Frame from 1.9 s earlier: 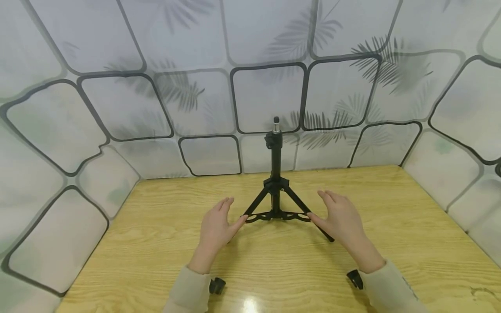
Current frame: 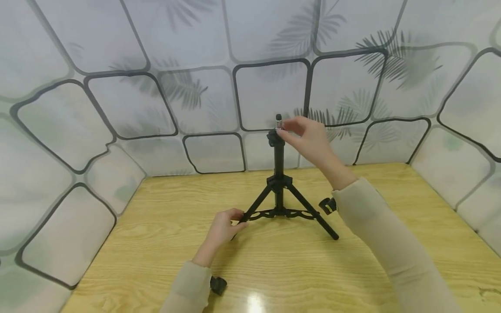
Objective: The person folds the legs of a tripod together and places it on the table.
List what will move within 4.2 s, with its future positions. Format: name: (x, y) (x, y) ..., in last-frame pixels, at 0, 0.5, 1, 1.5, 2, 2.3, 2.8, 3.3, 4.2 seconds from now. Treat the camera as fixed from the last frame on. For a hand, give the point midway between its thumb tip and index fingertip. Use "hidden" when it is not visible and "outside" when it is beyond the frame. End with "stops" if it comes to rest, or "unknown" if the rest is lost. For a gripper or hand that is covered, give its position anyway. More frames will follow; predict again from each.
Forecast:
left hand: (246, 218) (248, 218) (250, 217) (254, 215) (255, 213) (255, 212) (255, 211) stops

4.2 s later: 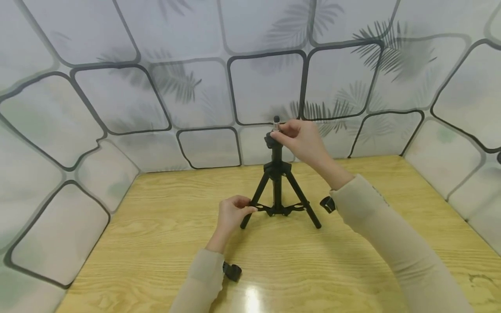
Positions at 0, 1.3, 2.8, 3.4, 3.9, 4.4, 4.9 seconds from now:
left hand: (255, 204) (259, 202) (263, 197) (265, 194) (267, 193) (269, 192) (273, 191)

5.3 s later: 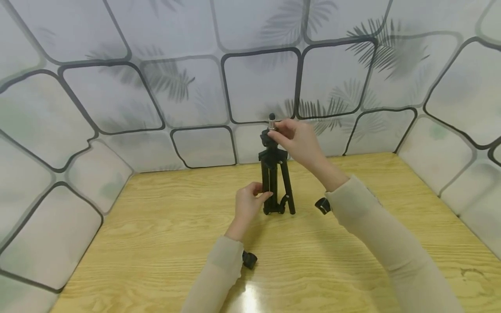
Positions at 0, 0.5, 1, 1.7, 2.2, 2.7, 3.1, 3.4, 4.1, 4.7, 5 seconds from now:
right hand: (270, 132) (279, 151) (287, 176) (286, 186) (286, 186) (284, 185) (281, 184) (281, 184) (290, 179) (286, 177) (282, 177)

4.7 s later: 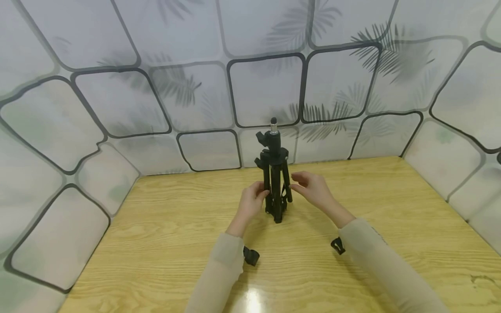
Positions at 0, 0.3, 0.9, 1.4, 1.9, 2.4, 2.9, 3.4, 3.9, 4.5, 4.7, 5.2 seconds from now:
right hand: (290, 180) (287, 180) (287, 183) (287, 185) (288, 188) (288, 189) (285, 188) (283, 187) (283, 187) (283, 200) (284, 205) (283, 207)

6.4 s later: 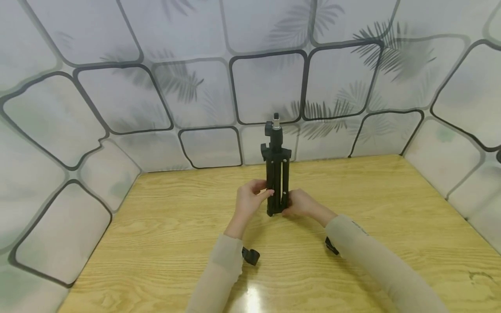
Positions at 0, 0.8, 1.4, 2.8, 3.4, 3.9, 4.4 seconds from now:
black folding tripod: (277, 171) (277, 172) (277, 171) (265, 178) (267, 185) (269, 191) (271, 197)
left hand: (271, 185) (266, 135) (278, 116) (220, 151) (218, 172) (220, 186) (223, 198)
right hand: (282, 210) (282, 210) (282, 210) (306, 196) (313, 192) stops

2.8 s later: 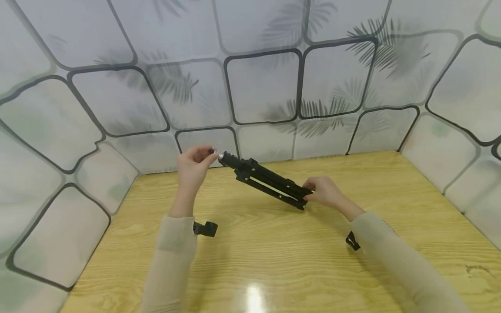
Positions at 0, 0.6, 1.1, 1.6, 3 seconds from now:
black folding tripod: (262, 177) (264, 184) (267, 190) (269, 196) (269, 201)
left hand: (216, 152) (215, 173) (217, 187) (220, 198) (221, 206)
right hand: (303, 194) (310, 190) (312, 189) (312, 189) (311, 193)

